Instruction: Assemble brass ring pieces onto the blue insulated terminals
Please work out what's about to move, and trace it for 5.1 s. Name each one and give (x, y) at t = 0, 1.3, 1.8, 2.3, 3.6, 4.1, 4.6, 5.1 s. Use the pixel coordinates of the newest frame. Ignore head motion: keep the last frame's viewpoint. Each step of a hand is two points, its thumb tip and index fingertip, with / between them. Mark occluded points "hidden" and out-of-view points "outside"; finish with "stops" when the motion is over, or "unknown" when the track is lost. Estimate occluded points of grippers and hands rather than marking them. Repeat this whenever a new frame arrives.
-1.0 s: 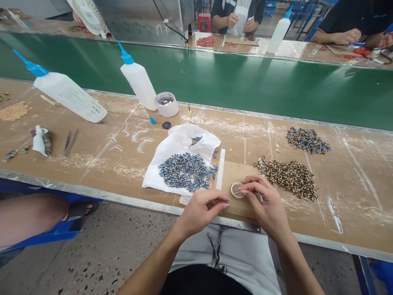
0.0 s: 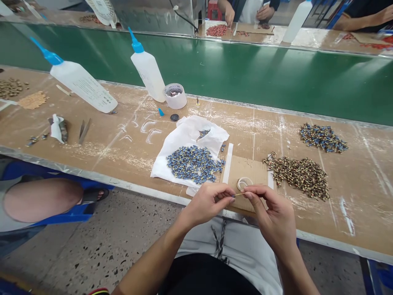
thin wooden toothpick: (241, 194) (247, 187) (247, 187) (247, 187) (247, 187) (247, 187) (247, 187) hidden
blue insulated terminal: (235, 197) (233, 195) (234, 195) (247, 215) (279, 282) outside (272, 247) (276, 189)
brass ring piece: hidden hidden (282, 185) (265, 217) (280, 274) (304, 292) (273, 240) (284, 187)
left hand: (233, 199)/(236, 200) (232, 198)/(234, 198) (232, 197)/(234, 198) (246, 218)/(249, 216) (277, 280)/(273, 284) (292, 291)/outside (267, 238)/(264, 260) (273, 189)/(270, 203)
right hand: (249, 193)/(245, 194) (286, 186)/(283, 181) (284, 186)/(282, 186) (271, 224)/(268, 214) (284, 278)/(281, 279) outside (278, 243)/(284, 259) (292, 190)/(286, 193)

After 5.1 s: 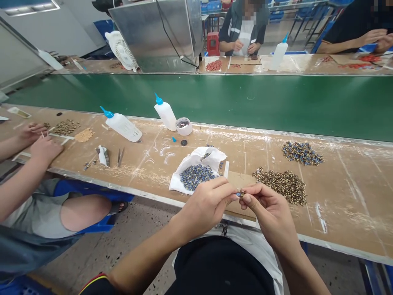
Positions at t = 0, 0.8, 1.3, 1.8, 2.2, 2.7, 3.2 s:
blue insulated terminal: (238, 194) (250, 202) (251, 191) (252, 195) (253, 200) (248, 204) (249, 200)
brass ring piece: (242, 193) (253, 203) (255, 190) (255, 195) (256, 199) (250, 204) (252, 200)
left hand: (235, 194)/(237, 201) (242, 199)/(244, 210) (256, 188)/(248, 205) (253, 198)/(247, 207) (248, 198)/(246, 210) (238, 200)/(240, 212) (243, 201)/(242, 210)
right hand: (244, 195)/(244, 196) (255, 203)/(258, 213) (266, 197)/(259, 185) (258, 198)/(258, 199) (258, 201)/(257, 206) (254, 204)/(256, 213) (255, 202)/(253, 204)

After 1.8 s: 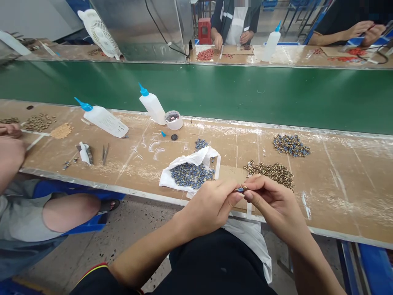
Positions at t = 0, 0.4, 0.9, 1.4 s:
blue insulated terminal: (240, 190) (242, 195) (237, 199) (237, 195)
brass ring piece: (243, 190) (244, 194) (239, 199) (240, 195)
left hand: (241, 194)/(236, 203) (236, 193)/(234, 206) (227, 196)/(228, 208) (231, 197)/(231, 206)
right hand: (246, 193)/(246, 194) (246, 196)/(245, 201) (243, 199)/(244, 208) (243, 197)/(242, 199)

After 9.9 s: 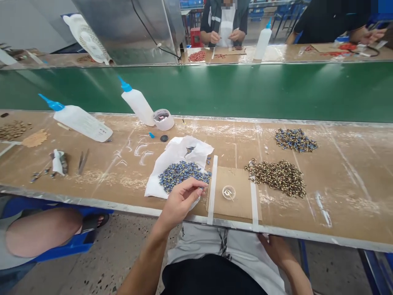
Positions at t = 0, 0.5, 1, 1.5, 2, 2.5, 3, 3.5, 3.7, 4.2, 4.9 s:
thin wooden toothpick: (231, 195) (231, 195) (230, 195) (231, 195) (231, 195) (238, 193) (233, 202) (232, 204) (232, 205) (233, 202) (236, 194)
blue insulated terminal: (204, 189) (212, 198) (217, 202) (219, 205) (221, 210) (227, 210) stops
left hand: (203, 190)/(207, 188) (209, 195)/(214, 198) (218, 204)/(222, 202) (218, 204)/(223, 207) (223, 210)/(227, 209) (228, 210)/(230, 207) stops

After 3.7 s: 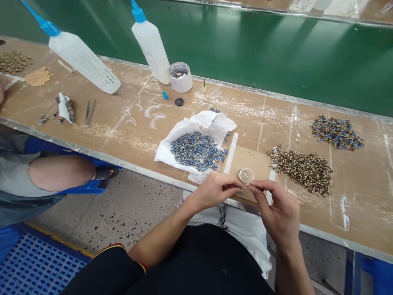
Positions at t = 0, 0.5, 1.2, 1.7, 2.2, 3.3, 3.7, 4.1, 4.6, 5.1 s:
thin wooden toothpick: (247, 187) (249, 184) (252, 177) (251, 175) (250, 186) (251, 184) (250, 178) stops
blue insulated terminal: (241, 188) (240, 188) (240, 188) (240, 187) (241, 187) (241, 188) (240, 187) (240, 186) (244, 193) (262, 234)
brass ring piece: hidden hidden hidden hidden hidden hidden hidden hidden (285, 178) (267, 232)
left hand: (242, 191)/(245, 190) (241, 190)/(244, 189) (240, 190)/(243, 188) (240, 189)/(243, 187) (241, 189)/(244, 188) (241, 190)/(244, 188) (240, 189)/(244, 187) (240, 188)/(242, 186) (243, 197)/(247, 196) (259, 236)/(270, 234)
right hand: (253, 188)/(251, 186) (258, 188)/(258, 185) (262, 179)/(258, 178) (260, 178)/(255, 177) (259, 188)/(256, 186) (263, 187)/(261, 186) (261, 182)/(259, 174) (282, 176)/(282, 173) (286, 183)/(283, 179) (275, 241)/(272, 232)

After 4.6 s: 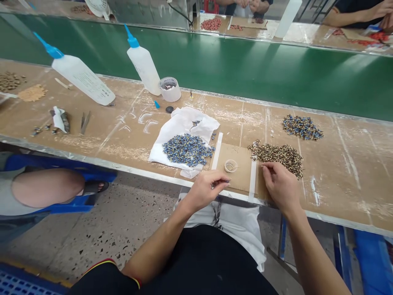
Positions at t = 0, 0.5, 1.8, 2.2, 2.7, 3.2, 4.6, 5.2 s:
blue insulated terminal: (228, 181) (242, 208) (237, 225) (243, 192) (242, 130) (239, 135) (236, 146) (236, 139)
brass ring piece: (263, 166) (247, 207) (240, 222) (245, 191) (247, 127) (241, 135) (237, 146) (239, 139)
left hand: (228, 184)/(232, 183) (240, 210)/(249, 208) (235, 220)/(233, 228) (240, 187)/(238, 193) (245, 131)/(241, 136) (239, 137)/(235, 144) (228, 147)/(231, 153) (236, 138)/(231, 149)
right hand: (264, 169)/(262, 167) (253, 213)/(251, 207) (240, 223)/(245, 232) (247, 190)/(252, 199) (251, 130)/(245, 125) (242, 136)/(239, 136) (238, 144)/(241, 150) (241, 139)/(236, 137)

